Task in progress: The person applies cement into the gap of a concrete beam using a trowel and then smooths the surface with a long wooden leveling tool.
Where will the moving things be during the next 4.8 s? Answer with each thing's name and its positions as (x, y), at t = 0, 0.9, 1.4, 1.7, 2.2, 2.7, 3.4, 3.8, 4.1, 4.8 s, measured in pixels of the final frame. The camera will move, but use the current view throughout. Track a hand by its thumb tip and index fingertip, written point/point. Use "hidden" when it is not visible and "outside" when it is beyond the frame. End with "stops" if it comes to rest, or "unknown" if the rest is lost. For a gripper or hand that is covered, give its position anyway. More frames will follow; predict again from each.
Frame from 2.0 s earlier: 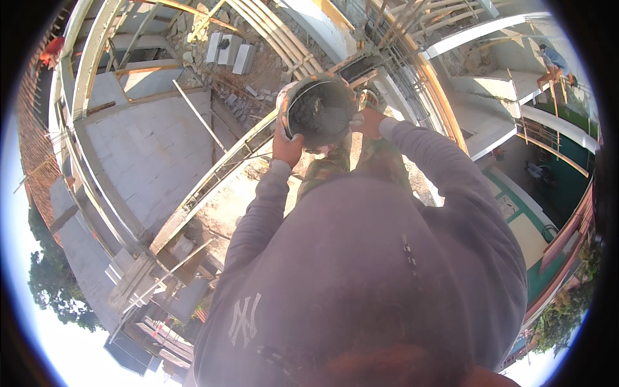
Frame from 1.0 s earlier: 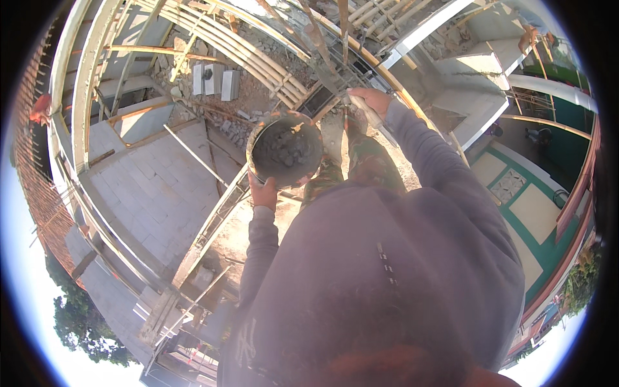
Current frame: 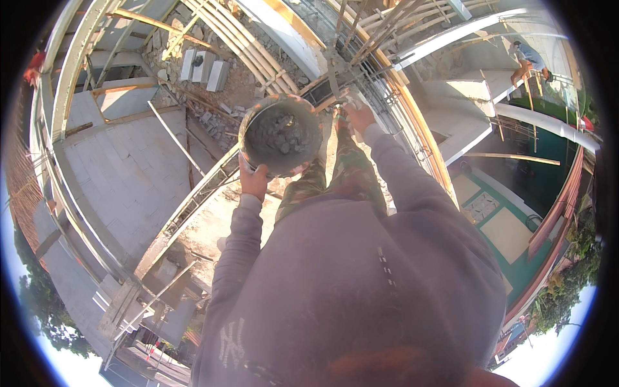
trowel with pale handle: (339, 91) (347, 85) (318, 125) (315, 145) (331, 134) (349, 94) (310, 138) (310, 148) (321, 143) (345, 101)
left hand: (262, 166)/(252, 149) (266, 161)/(253, 139) (276, 153)/(260, 130) (270, 157)/(257, 134) (261, 159)/(254, 144) (265, 159)/(257, 144) (274, 158)/(263, 132) (268, 156)/(259, 135) stops
right hand: (344, 103)/(346, 106) (353, 96)/(355, 99) (333, 131)/(333, 117) (328, 155)/(330, 145) (355, 150)/(357, 152) (366, 103)/(365, 114) (320, 148)/(325, 142) (329, 161)/(332, 154) (343, 158)/(345, 152) (361, 117)/(361, 122)

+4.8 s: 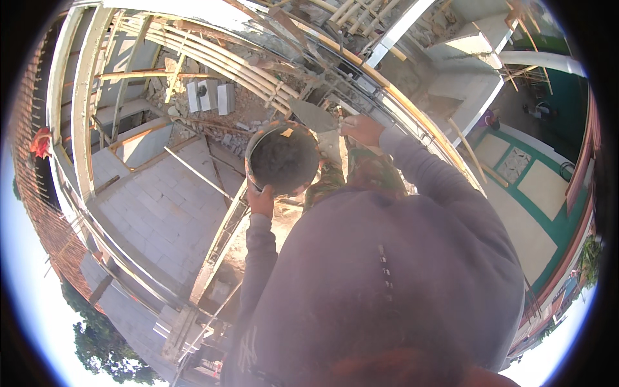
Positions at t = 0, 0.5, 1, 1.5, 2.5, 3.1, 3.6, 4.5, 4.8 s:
cement-stained bucket: (281, 159) (285, 161) (283, 161) (281, 158) (284, 156) (282, 161) (270, 165) (283, 167) (283, 172)
trowel with pale handle: (323, 119) (306, 156) (303, 168) (323, 99) (311, 133) (297, 170) (316, 144) (304, 157) (304, 169)
left hand: (269, 187)/(259, 170) (277, 184)/(261, 166) (270, 187)/(261, 170) (268, 188)/(260, 173) (279, 185)/(260, 170) (272, 188)/(260, 171) (264, 193)/(256, 184) (283, 186)/(260, 166) (279, 190)/(260, 170)
right hand: (341, 131)/(345, 134) (320, 159)/(320, 150) (322, 177)/(323, 168) (339, 112)/(342, 119) (330, 142)/(326, 133) (317, 179)/(317, 166) (340, 153)/(344, 153) (314, 157)/(316, 154) (317, 174)/(316, 164)

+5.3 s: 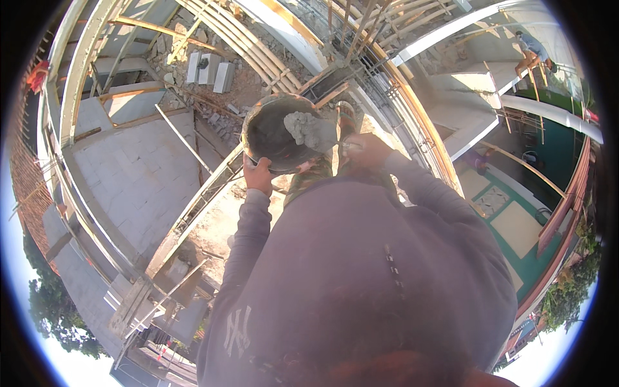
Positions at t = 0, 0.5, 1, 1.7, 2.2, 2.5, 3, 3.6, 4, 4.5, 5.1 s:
cement-stained bucket: (281, 133) (284, 135) (282, 138) (258, 163) (265, 157) (265, 149) (280, 141) (279, 132) (298, 121) (280, 157) (279, 172)
trowel with pale handle: (321, 135) (347, 90) (328, 90) (337, 88) (345, 84) (343, 94) (305, 124) (310, 98) (308, 126) (337, 88) (336, 87)
left hand: (267, 159)/(260, 146) (273, 162)/(256, 151) (267, 166)/(260, 156) (247, 192)/(240, 181) (253, 188)/(246, 176) (255, 179)/(243, 166) (283, 159)/(253, 147) (285, 167)/(249, 146) (292, 161)/(263, 136) (298, 192)/(292, 185) (291, 202)/(278, 198)
right hand: (347, 153)/(347, 146) (360, 94)/(355, 103) (337, 108)/(336, 107) (334, 86)/(332, 92) (340, 84)/(339, 91) (346, 102)/(345, 108) (316, 132)/(312, 120) (329, 103)/(326, 97) (334, 129)/(327, 122) (375, 95)/(362, 78) (374, 103)/(359, 86)

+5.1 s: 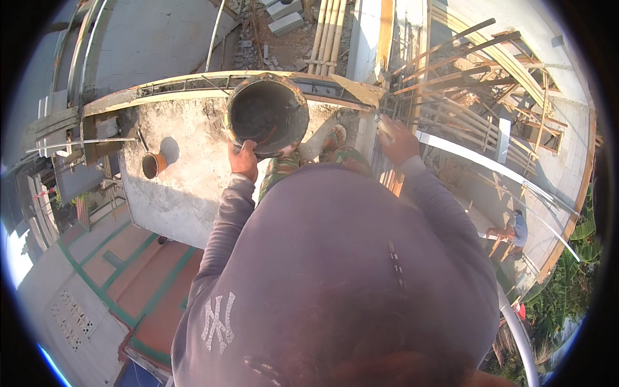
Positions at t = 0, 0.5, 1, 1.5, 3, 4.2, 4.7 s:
cement-stained bucket: (266, 114) (296, 64) (300, 52) (260, 58) (246, 107) (245, 44) (250, 33)
trowel with pale handle: (368, 102) (316, 86) (348, 74) (303, 72) (377, 110) (295, 50) (290, 58)
left hand: (252, 144)/(244, 132) (271, 103)/(258, 71) (275, 87)/(260, 58) (235, 94)/(220, 62) (233, 135)/(236, 133) (227, 91)/(212, 65) (235, 83)/(203, 49)
right hand: (381, 137)/(383, 117) (342, 124)/(334, 95) (356, 111)/(359, 82) (314, 114)/(315, 84) (384, 128)/(385, 111) (316, 92)/(297, 62) (320, 92)/(306, 54)

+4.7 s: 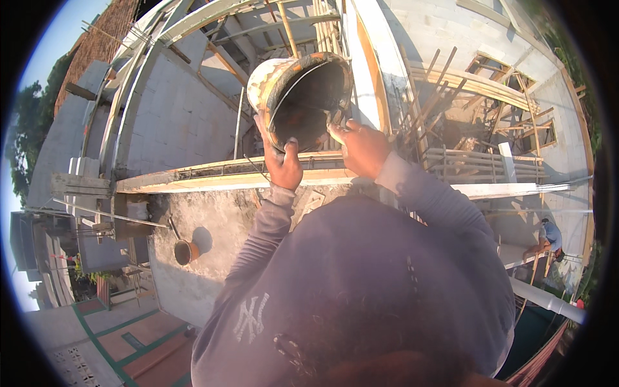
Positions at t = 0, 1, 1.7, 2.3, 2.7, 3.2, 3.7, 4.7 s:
cement-stained bucket: (301, 102) (299, 136) (276, 174) (269, 135) (271, 132) (293, 137) (251, 257) (269, 300)
trowel with pale handle: (327, 121) (322, 145) (347, 143) (296, 132) (306, 124) (302, 152) (392, 171) hidden
left hand: (292, 139)/(268, 114) (286, 174)/(288, 168) (271, 203)/(266, 199) (265, 171)/(247, 153) (269, 173)/(240, 146) (279, 172)/(269, 155) (253, 278)/(256, 276) (278, 313)/(279, 309)
right hand: (352, 143)/(337, 117) (358, 162)/(349, 159) (379, 168)/(375, 154) (323, 147)/(306, 134) (325, 134)/(318, 115) (335, 153)/(328, 160) (403, 182)/(404, 170) (401, 164)/(401, 157)

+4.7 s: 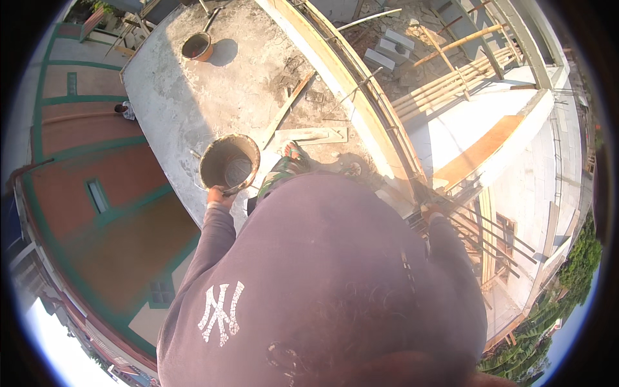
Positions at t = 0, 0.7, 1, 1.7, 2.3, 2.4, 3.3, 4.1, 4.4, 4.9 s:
cement-stained bucket: (230, 164) (199, 119) (188, 79) (194, 39) (206, 44) (199, 49) (113, 100) (115, 97) (109, 89) (111, 101)
orange bucket: (197, 47) (197, 47) (197, 47) (197, 47) (197, 47) (193, 46) (118, 82) (120, 81) (111, 75) (109, 91)
long wooden pole: (202, 5) (202, 5) (202, 5) (202, 5) (202, 5) (202, 5) outside hidden hidden hidden
left hand: (226, 184)/(229, 180) (195, 138)/(197, 138) (179, 97)/(182, 99) (185, 48)/(180, 60) (198, 54)/(198, 60) (193, 55)/(193, 62) (111, 96)/(116, 103) (113, 98)/(119, 99) (109, 90)/(114, 90) (110, 100)/(116, 99)
right hand: (425, 214)/(429, 209) (329, 112)/(336, 113) (316, 80)/(319, 78) (283, 45)/(287, 48) (272, 56)/(278, 57) (258, 33)/(266, 32) outside unknown

